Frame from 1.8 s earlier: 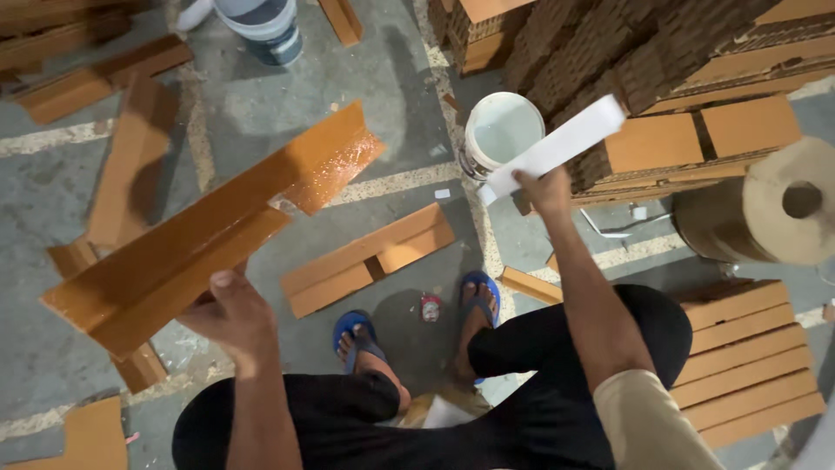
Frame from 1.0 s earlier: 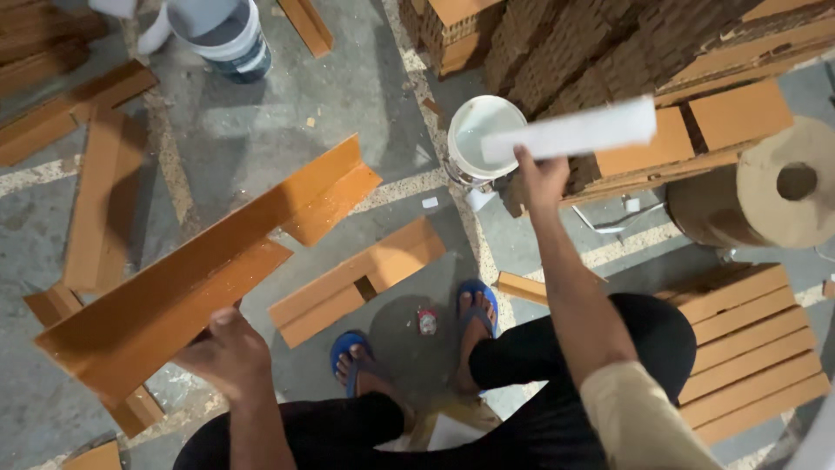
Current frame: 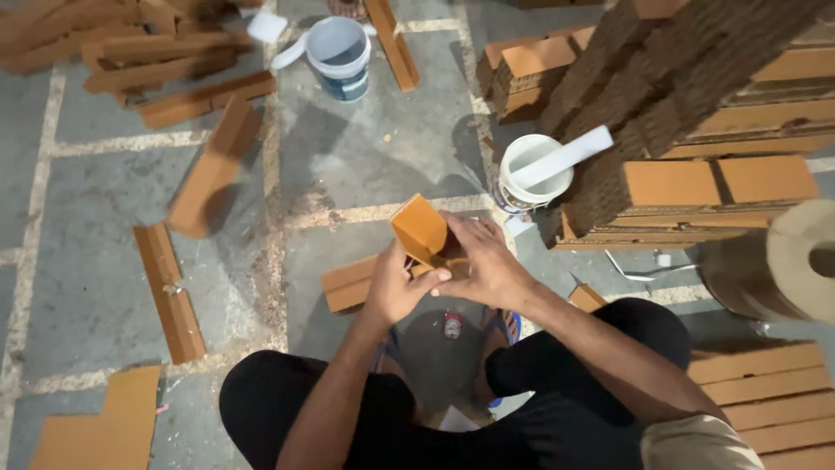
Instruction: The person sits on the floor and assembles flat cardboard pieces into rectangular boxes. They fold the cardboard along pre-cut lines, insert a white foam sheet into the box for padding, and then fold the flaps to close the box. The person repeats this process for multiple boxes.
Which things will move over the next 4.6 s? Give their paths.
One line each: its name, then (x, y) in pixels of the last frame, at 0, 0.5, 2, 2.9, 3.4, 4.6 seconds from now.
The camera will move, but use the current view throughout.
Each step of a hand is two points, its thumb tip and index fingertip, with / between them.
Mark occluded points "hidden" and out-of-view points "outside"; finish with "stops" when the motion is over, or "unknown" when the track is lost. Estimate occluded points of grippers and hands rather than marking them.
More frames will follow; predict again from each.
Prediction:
notched folded cardboard channel: (424, 235) (415, 251) (447, 236) (348, 219) (371, 185) (322, 168)
left hand: (445, 273)/(432, 235) (424, 284)/(410, 238) (459, 285)/(449, 241) (386, 238)/(371, 221) (425, 277)/(417, 235) (407, 247)/(397, 233)
right hand: (437, 293)/(443, 212) (428, 303)/(432, 239) (452, 264)/(454, 226) (417, 326)/(430, 238) (432, 292)/(424, 246) (425, 292)/(417, 265)

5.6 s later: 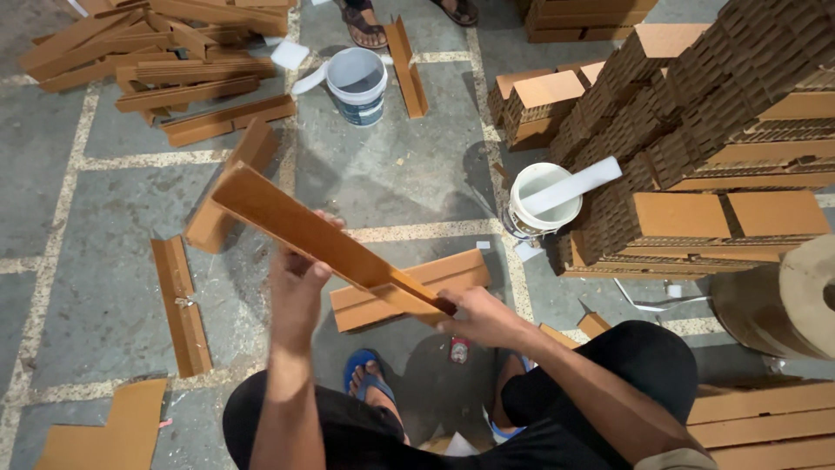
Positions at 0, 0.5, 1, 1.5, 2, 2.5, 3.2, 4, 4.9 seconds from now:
notched folded cardboard channel: (329, 245) (427, 273) (426, 287) (422, 290) (480, 246) (482, 201) (430, 267) (417, 299) (412, 295)
long honeycomb cardboard block: (410, 290) (410, 290) (410, 290) (410, 290) (410, 290) (410, 290) (410, 290) (383, 240) (387, 230)
left hand: (334, 262)/(318, 219) (444, 290)/(437, 264) (435, 302)/(429, 266) (430, 280)/(432, 278) (453, 340)/(449, 283) (468, 306)/(466, 281) (389, 291)/(385, 277) (383, 319)/(381, 294) (387, 321)/(381, 272)
right hand: (437, 328)/(434, 302) (438, 314)/(440, 260) (440, 311)/(444, 291) (439, 318)/(435, 293) (471, 278)/(468, 262) (462, 300)/(458, 253) (474, 251)/(483, 216) (449, 301)/(444, 276) (436, 302)/(423, 260)

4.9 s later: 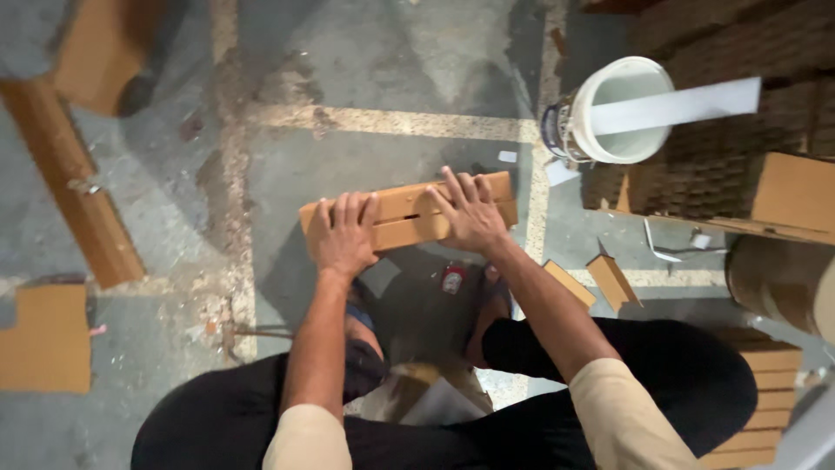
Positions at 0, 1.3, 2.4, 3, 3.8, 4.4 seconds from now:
long honeycomb cardboard block: (408, 202) (415, 227) (417, 204) (418, 212) (396, 215) (386, 219)
small white foam scrap: (561, 171) (561, 171) (552, 189) (557, 199) (405, 207) hidden
left hand: (376, 255)/(373, 195) (330, 250)/(314, 242) (399, 262)/(390, 200) (408, 263)/(393, 203) (400, 259)/(393, 199) (406, 260)/(394, 196)
right hand: (440, 241)/(432, 186) (482, 222)/(509, 205) (544, 200)/(563, 183) (542, 202)/(562, 183) (421, 209)/(410, 204) (421, 202)/(408, 205)

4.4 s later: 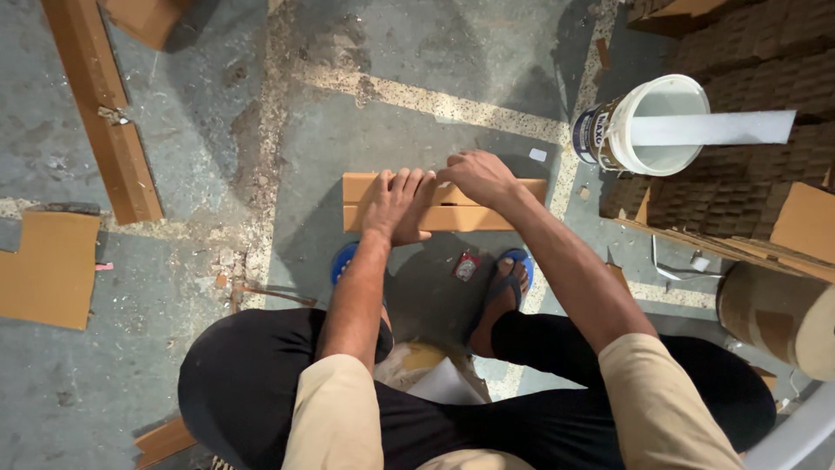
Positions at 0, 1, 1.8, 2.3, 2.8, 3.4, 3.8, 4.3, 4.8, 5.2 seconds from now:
notched folded cardboard channel: (445, 218) (438, 215) (435, 211) (435, 213) (409, 198) (417, 197) (434, 206) (447, 203) (452, 213) (463, 201)
long honeycomb cardboard block: (444, 189) (439, 189) (436, 184) (438, 185) (408, 173) (414, 171) (434, 177) (448, 176) (454, 185) (465, 176)
left hand: (424, 235)/(428, 169) (426, 235)/(427, 170) (420, 231)/(421, 167) (417, 234)/(423, 171) (350, 221)/(351, 156) (362, 215)/(367, 158) (415, 218)/(416, 164) (427, 225)/(431, 156) (393, 228)/(393, 167) (426, 221)/(427, 157)
right hand: (454, 180)/(439, 180) (573, 202)/(566, 194) (475, 232)/(483, 173) (468, 233)/(476, 172) (462, 217)/(472, 164) (456, 216)/(463, 160) (447, 222)/(453, 158) (461, 218)/(474, 157) (502, 229)/(524, 171) (477, 221)/(498, 161)

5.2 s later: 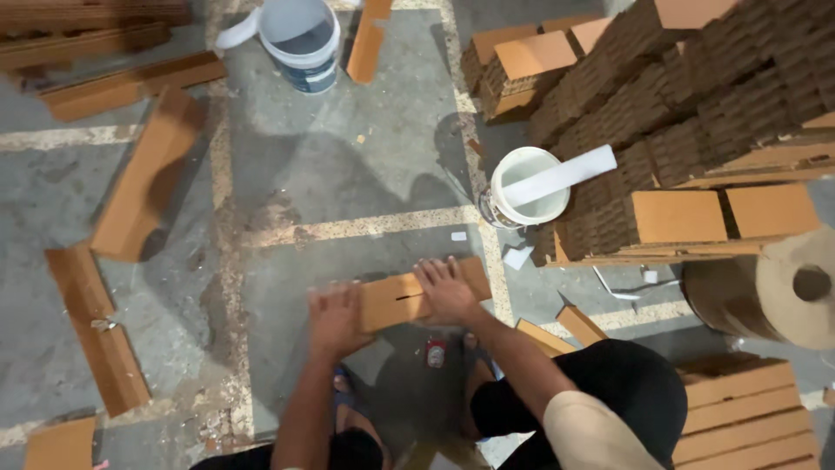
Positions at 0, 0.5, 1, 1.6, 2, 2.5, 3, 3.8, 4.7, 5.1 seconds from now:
notched folded cardboard channel: (402, 308) (403, 317) (399, 316) (398, 315) (405, 320) (408, 314) (396, 324) (408, 314) (398, 324) (399, 311)
left hand: (375, 337)/(357, 283) (396, 340)/(384, 284) (359, 348)/(341, 291) (357, 345)/(339, 290) (403, 341)/(388, 284) (401, 336)/(384, 279) (352, 353)/(332, 301) (399, 333)/(385, 282) (355, 353)/(338, 301) (367, 338)/(338, 283)
right hand: (424, 320)/(420, 265) (420, 331)/(411, 277) (453, 318)/(442, 265) (448, 319)/(440, 263) (429, 326)/(417, 274) (428, 329)/(418, 270) (449, 320)/(445, 269) (423, 326)/(411, 274) (458, 321)/(448, 271) (447, 303)/(442, 259)

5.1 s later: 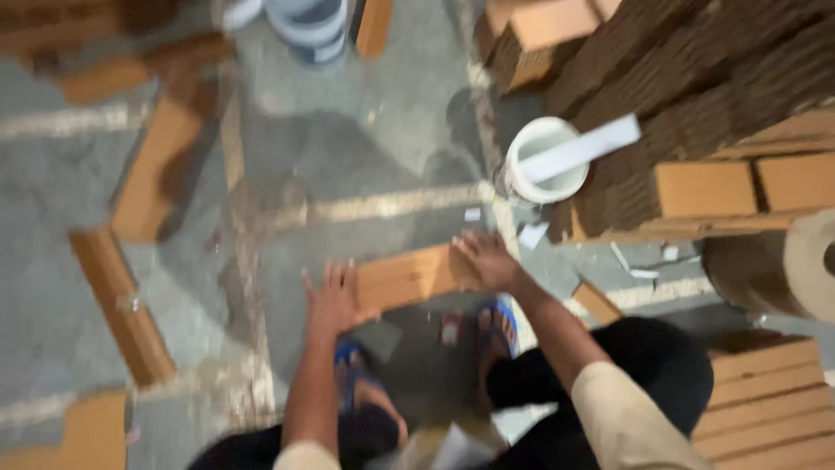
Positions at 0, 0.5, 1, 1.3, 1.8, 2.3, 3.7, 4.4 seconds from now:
notched folded cardboard channel: (411, 289) (416, 295) (415, 296) (416, 299) stops
long honeycomb cardboard block: (408, 265) (411, 272) (409, 274) (411, 276) stops
left hand: (379, 315)/(350, 260) (412, 313)/(397, 263) (363, 290)/(345, 279) (331, 284)/(322, 278) (315, 283)/(325, 295) (318, 299)/(317, 298) (358, 302)/(341, 295) (408, 275)/(396, 268)
right hand: (459, 281)/(454, 237) (432, 275)/(433, 258) (470, 255)/(475, 244) (490, 242)/(490, 243) (495, 230)/(496, 250) (496, 247)/(494, 253) (466, 262)/(470, 250) (415, 273)/(420, 253)

